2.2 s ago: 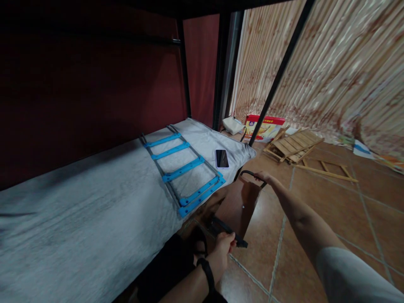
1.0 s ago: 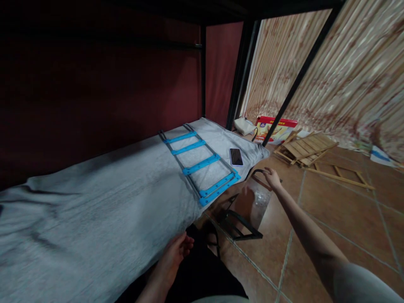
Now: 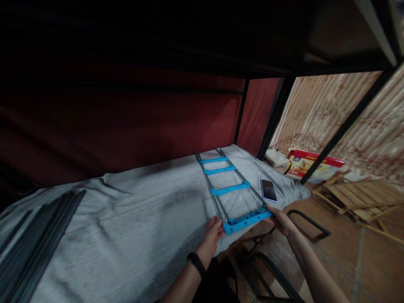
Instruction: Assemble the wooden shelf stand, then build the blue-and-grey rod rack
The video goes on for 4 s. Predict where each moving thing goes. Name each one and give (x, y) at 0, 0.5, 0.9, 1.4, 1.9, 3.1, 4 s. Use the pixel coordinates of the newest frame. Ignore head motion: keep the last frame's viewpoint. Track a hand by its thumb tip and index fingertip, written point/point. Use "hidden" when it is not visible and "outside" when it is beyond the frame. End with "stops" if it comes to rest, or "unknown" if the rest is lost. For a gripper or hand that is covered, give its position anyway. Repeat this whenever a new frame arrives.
blue-and-grey ladder-shaped rack frame: (230, 189) (228, 192) (205, 204) (186, 213) (188, 214) (189, 209) (185, 210)
left hand: (222, 220)/(220, 219) (224, 230)/(218, 223) (195, 257)/(190, 247) (169, 272)/(169, 264) (159, 273)/(163, 258) (155, 284)/(174, 259) (167, 272)/(168, 261)
right hand: (266, 207)/(266, 209) (269, 215)/(265, 214) (248, 229)/(243, 227) (225, 235)/(224, 234) unknown

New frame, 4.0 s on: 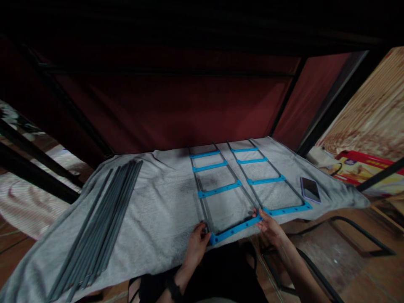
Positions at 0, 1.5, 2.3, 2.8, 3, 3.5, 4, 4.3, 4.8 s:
left hand: (209, 233)/(208, 226) (208, 230)/(208, 222) (207, 228)/(207, 220) (207, 228)/(207, 218) (208, 229)/(208, 217) (208, 229)/(207, 218) (207, 228)/(207, 217) (207, 228)/(207, 216) (201, 229)/(201, 218)

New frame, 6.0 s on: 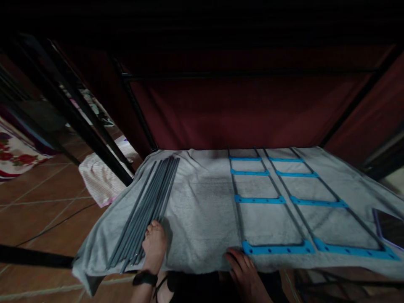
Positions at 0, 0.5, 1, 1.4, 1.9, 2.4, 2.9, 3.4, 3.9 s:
grey metal rod: (166, 202) (239, 197) (301, 185) (321, 147) (334, 129) (305, 112) (273, 105) (255, 119) (240, 117)
left hand: (158, 229)/(159, 227) (224, 240)/(223, 235) (228, 233)/(230, 230) (241, 244)/(244, 234) (236, 235)/(240, 228) (232, 233)/(238, 228) (232, 233)/(238, 228) (230, 232)/(237, 228) (239, 183)/(235, 174)
right hand: (236, 271)/(226, 256) (240, 232)/(238, 223) (286, 187)/(287, 197) (276, 183)/(280, 196) (267, 172)/(269, 184) (252, 168)/(254, 179) (241, 171)/(245, 181) (240, 171)/(243, 180) (239, 171)/(242, 179)

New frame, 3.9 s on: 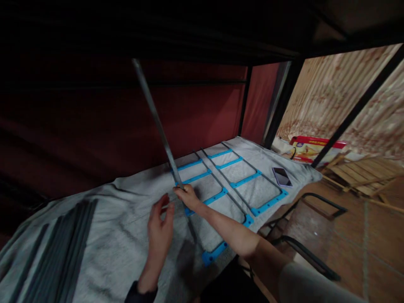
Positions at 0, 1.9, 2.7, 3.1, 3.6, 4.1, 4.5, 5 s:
grey metal rod: (160, 130) (168, 130) (170, 122) (180, 125) (177, 125) (175, 125) stops
left hand: (173, 205)/(168, 196) (182, 156)/(179, 167) (185, 166)/(187, 179) (190, 167)/(191, 181) (191, 168)/(191, 179) (189, 170)/(191, 183) (190, 171)/(192, 184) (193, 175)/(191, 179)
right hand: (174, 189)/(180, 196) (187, 202)/(185, 196) (215, 209)/(212, 197) stops

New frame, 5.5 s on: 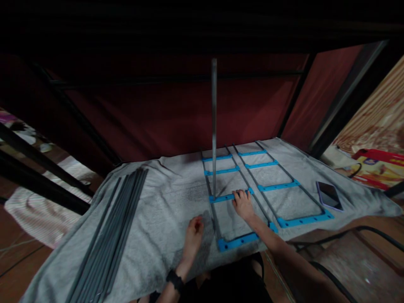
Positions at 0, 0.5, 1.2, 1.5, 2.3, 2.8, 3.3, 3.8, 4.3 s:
blue-and-grey ladder-shaped rack frame: (230, 196) (229, 197) (222, 197) stops
left hand: (203, 222)/(203, 219) (216, 234)/(212, 220) (206, 233)/(203, 221) (206, 232)/(204, 220) (208, 234)/(208, 219) (210, 236)/(208, 222) (189, 239)/(191, 228) (132, 256)/(132, 249) (129, 250)/(129, 247)
right hand: (235, 200)/(233, 193) (232, 199)/(229, 197) (225, 199)/(222, 198) (226, 199)/(223, 198) (227, 200)/(224, 198) (225, 204)/(219, 197) (220, 207)/(214, 200) stops

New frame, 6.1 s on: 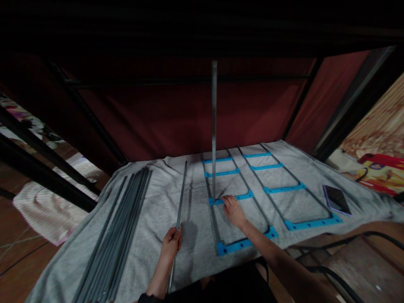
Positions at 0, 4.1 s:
grey metal rod: (179, 215) (188, 105)
left hand: (184, 227)/(179, 236) (206, 139)/(202, 147)

